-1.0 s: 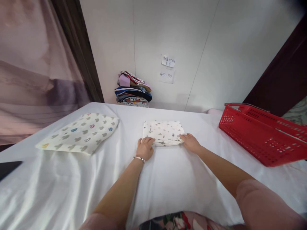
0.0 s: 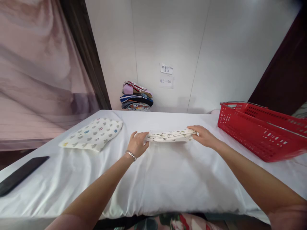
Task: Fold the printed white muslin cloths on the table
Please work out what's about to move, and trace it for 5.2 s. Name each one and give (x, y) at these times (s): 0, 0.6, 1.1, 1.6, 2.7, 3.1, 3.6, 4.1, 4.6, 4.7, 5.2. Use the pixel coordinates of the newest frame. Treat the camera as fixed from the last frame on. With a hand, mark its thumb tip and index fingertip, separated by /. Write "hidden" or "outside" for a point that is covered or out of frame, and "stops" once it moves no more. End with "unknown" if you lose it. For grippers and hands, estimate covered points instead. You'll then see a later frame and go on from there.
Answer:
white muslin cloth with small plant print: (170, 135) (167, 153) (167, 156) (168, 157) (167, 156) (164, 156) (167, 156) (168, 156) (176, 149) stops
left hand: (147, 141)/(149, 133) (149, 132)/(148, 129) (150, 136)/(149, 134) (150, 136)/(149, 136) (148, 136)/(148, 137) (148, 136)/(148, 137) (148, 136)/(148, 136) (148, 138)/(150, 138) (156, 143)/(157, 141) (156, 142)/(157, 142) (159, 141)/(157, 143)
right hand: (194, 134)/(187, 128) (184, 128)/(184, 125) (182, 133)/(181, 131) (181, 135)/(181, 134) (177, 133)/(175, 131) (164, 141)/(164, 134) (182, 145)/(182, 138) (187, 145)/(186, 135) (176, 133)/(174, 128) (170, 134)/(170, 129) (164, 133)/(165, 130)

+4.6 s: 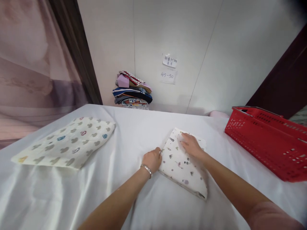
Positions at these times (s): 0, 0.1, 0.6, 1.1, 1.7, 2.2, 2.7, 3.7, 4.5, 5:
left hand: (159, 155)/(159, 152) (159, 154)/(159, 152) (163, 153)/(160, 155) (163, 154)/(160, 155) (166, 169)/(163, 172) (168, 162)/(163, 159) (171, 159)/(164, 154) (171, 162)/(165, 156) (173, 156)/(172, 159) (175, 158)/(173, 167)
right hand: (183, 142)/(180, 135) (176, 143)/(175, 136) (168, 141)/(169, 137) (167, 141)/(168, 136) (194, 176)/(192, 164) (201, 167)/(202, 158) (203, 162)/(206, 155) (199, 158)/(198, 148) (187, 165)/(182, 158) (188, 165)/(182, 158)

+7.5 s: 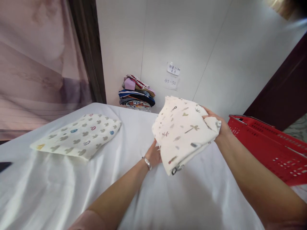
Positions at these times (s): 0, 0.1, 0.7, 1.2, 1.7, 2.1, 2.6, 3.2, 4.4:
white muslin cloth with small plant print: (183, 131) (181, 129) (175, 155) (173, 156) stops
right hand: (203, 117)/(198, 107) (203, 123)/(199, 114) (192, 153)/(187, 151) (189, 157)/(188, 158) (177, 159)/(176, 149) unknown

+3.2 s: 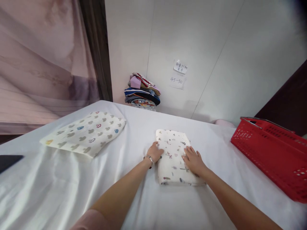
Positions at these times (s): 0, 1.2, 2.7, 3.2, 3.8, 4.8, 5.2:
left hand: (162, 150)/(158, 143) (162, 150)/(158, 143) (161, 150)/(158, 143) (161, 150)/(157, 142) (173, 156)/(168, 146) (171, 150)/(165, 142) (168, 161)/(163, 150)
right hand: (184, 156)/(183, 150) (185, 166)/(184, 156) (179, 151)/(179, 144) (192, 168)/(192, 158) stops

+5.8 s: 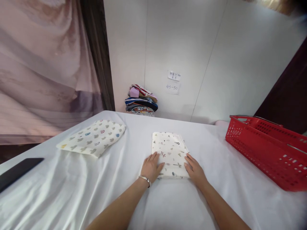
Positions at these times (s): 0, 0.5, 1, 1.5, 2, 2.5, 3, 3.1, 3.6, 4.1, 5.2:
left hand: (162, 163)/(159, 154) (164, 164)/(160, 156) (164, 164)/(160, 156) (162, 163)/(160, 156) (157, 162)/(160, 156) (164, 166)/(161, 155) (164, 166)/(163, 156) (164, 167)/(163, 156) (166, 150)/(163, 142) (161, 139)/(158, 135) (163, 139)/(161, 134)

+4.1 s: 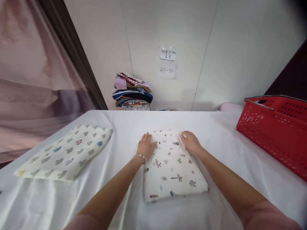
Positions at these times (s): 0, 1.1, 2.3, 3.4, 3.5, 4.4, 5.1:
left hand: (155, 142)/(151, 136) (159, 141)/(156, 134) (159, 140)/(156, 134) (182, 142)/(179, 145) (186, 143)/(181, 145) (185, 142)/(184, 144) (182, 142)/(182, 144)
right hand: (181, 136)/(180, 135) (181, 133)/(181, 134) (179, 137)/(182, 137) (188, 145)/(187, 147) (188, 145)/(187, 146) (187, 144)/(185, 145) (187, 143)/(186, 144)

